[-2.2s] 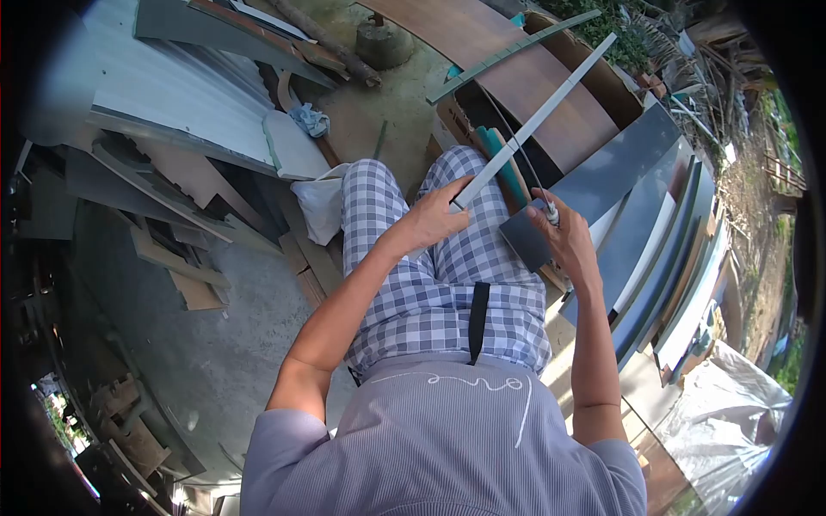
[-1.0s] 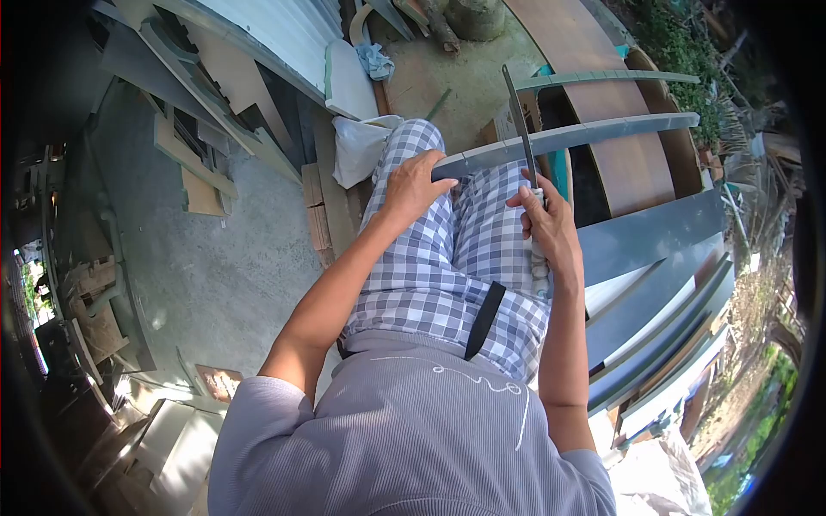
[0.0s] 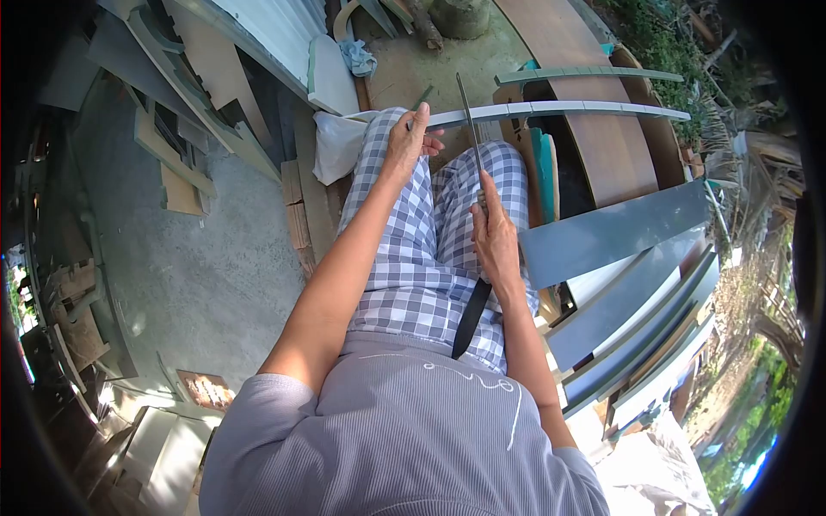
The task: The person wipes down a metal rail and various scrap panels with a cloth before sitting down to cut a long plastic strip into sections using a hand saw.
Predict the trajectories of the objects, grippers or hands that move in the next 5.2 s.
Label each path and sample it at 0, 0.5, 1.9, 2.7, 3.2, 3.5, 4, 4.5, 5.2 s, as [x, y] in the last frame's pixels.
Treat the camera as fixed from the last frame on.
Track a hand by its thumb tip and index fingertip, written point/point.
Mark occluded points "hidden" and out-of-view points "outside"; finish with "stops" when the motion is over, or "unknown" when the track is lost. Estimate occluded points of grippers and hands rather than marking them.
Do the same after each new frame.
hand saw with wrapped handle: [476, 152] [481, 157] [470, 105] [476, 140] [495, 140] [565, 145] [588, 194] [596, 200] [597, 208]
long grey plastic strip: [558, 107] [552, 106] [578, 90] [578, 90] [594, 94] [605, 117] [622, 130] stops
small grey plastic piece: hidden hidden [427, 102] [393, 96] [414, 95] stops
left hand: [425, 105]/[431, 117] [420, 106]/[430, 120] [400, 101]/[412, 109] [370, 99]/[413, 93] [479, 85]/[474, 91] [513, 130]/[502, 103] [536, 146]/[526, 134] [549, 148]/[544, 129] [539, 159]/[537, 145]
right hand: [477, 209]/[488, 174] [487, 224]/[496, 188] [474, 163]/[488, 136] [476, 206]/[489, 186] [485, 209]/[500, 185] [542, 221]/[569, 197] [582, 262]/[597, 232] [595, 269]/[605, 240] [601, 272]/[608, 241]

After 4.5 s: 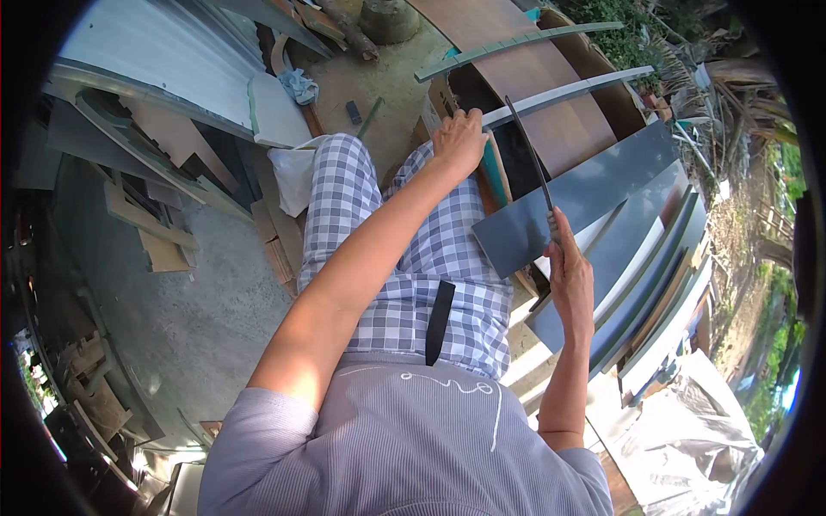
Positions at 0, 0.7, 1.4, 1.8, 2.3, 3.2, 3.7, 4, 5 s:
hand saw with wrapped handle: [539, 174] [545, 181] [543, 177] [533, 155] [535, 157] [589, 165] [595, 165] [579, 155] [578, 144]
long grey plastic strip: [561, 93] [557, 99] [555, 101] [555, 101] [558, 100] [550, 106] [531, 108] [515, 110] [514, 111]
left hand: [484, 133]/[474, 114] [476, 147]/[470, 133] [477, 147]/[470, 136] [476, 147]/[470, 134] [478, 148]/[471, 137] [454, 142]/[446, 127] [489, 125]/[485, 115] [468, 130]/[466, 117] [529, 113]/[531, 101]
right hand: [555, 246]/[559, 213] [564, 247]/[564, 213] [566, 246]/[565, 212] [560, 223]/[559, 191] [563, 223]/[561, 192] [587, 231]/[599, 205] [596, 236]/[605, 209] [589, 220]/[595, 194] [595, 209]/[598, 183]

